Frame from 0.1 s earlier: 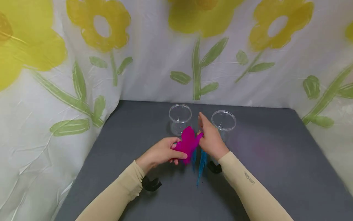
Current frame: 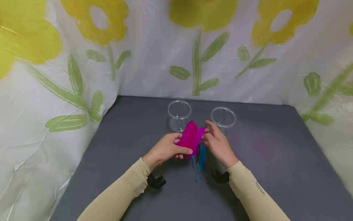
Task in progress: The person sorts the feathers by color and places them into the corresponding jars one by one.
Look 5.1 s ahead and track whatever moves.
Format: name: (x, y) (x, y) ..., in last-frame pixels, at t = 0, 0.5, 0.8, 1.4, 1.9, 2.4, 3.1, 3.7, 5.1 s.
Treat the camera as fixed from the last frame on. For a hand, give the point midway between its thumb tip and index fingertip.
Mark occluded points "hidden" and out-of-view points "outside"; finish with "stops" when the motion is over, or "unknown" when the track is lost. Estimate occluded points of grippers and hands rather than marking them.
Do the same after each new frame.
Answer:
magenta feather: hidden hidden (171, 145) (157, 136) (153, 147) (150, 149) (152, 140) stops
magenta feather: hidden hidden (174, 144) (162, 140) (159, 145) stops
broad magenta feather: (190, 137) (172, 140) (178, 144) (182, 144) stops
magenta feather: (199, 136) (204, 149) (206, 152) stops
left hand: (186, 147) (172, 148) (172, 147) (154, 142) (147, 147) (152, 147) (138, 119) (135, 108) (141, 110)

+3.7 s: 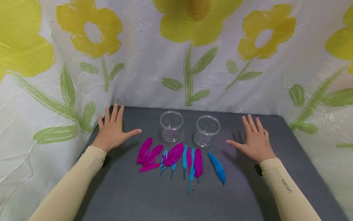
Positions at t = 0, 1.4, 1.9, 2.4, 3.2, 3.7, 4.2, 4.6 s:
left hand: (127, 118) (133, 120) (132, 122) (139, 123) (163, 120) (163, 119) (157, 122) unknown
right hand: (232, 129) (229, 131) (227, 132) (216, 129) (200, 134) (172, 144) (152, 154) unknown

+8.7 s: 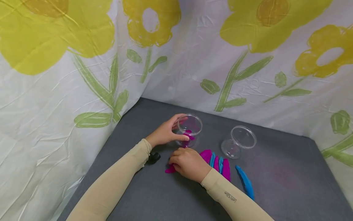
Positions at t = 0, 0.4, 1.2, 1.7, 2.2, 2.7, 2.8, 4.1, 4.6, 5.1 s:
magenta feather: (183, 152) (184, 148) (186, 147) (177, 159) (187, 153) (196, 141) (198, 136) (193, 122) (190, 137) (190, 137)
right hand: (168, 164) (168, 164) (169, 161) (175, 159) (188, 148) (197, 136) (199, 132) (194, 115) (192, 119) (194, 132)

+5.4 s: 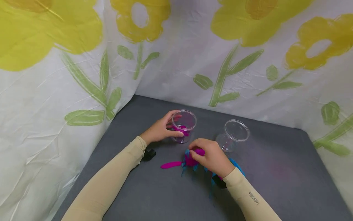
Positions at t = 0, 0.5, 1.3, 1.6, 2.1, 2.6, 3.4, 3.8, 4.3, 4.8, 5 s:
slim magenta feather: (172, 165) (172, 165) (173, 163) (175, 160) (186, 151) (188, 141) (190, 126) (188, 125) (186, 131) stops
right hand: (186, 150) (180, 161) (180, 161) (183, 158) (195, 151) unknown

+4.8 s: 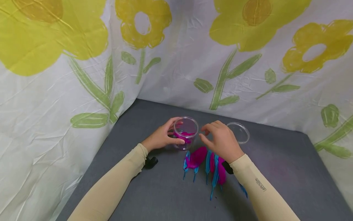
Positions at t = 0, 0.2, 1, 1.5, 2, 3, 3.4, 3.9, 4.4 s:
broad magenta feather: (197, 157) (197, 157) (197, 157) (198, 157) (198, 157) (202, 157) (209, 151) (212, 139) (201, 126)
right hand: (197, 134) (197, 143) (184, 165) (183, 167) (184, 167) (191, 159) (197, 152) (201, 139) (191, 126)

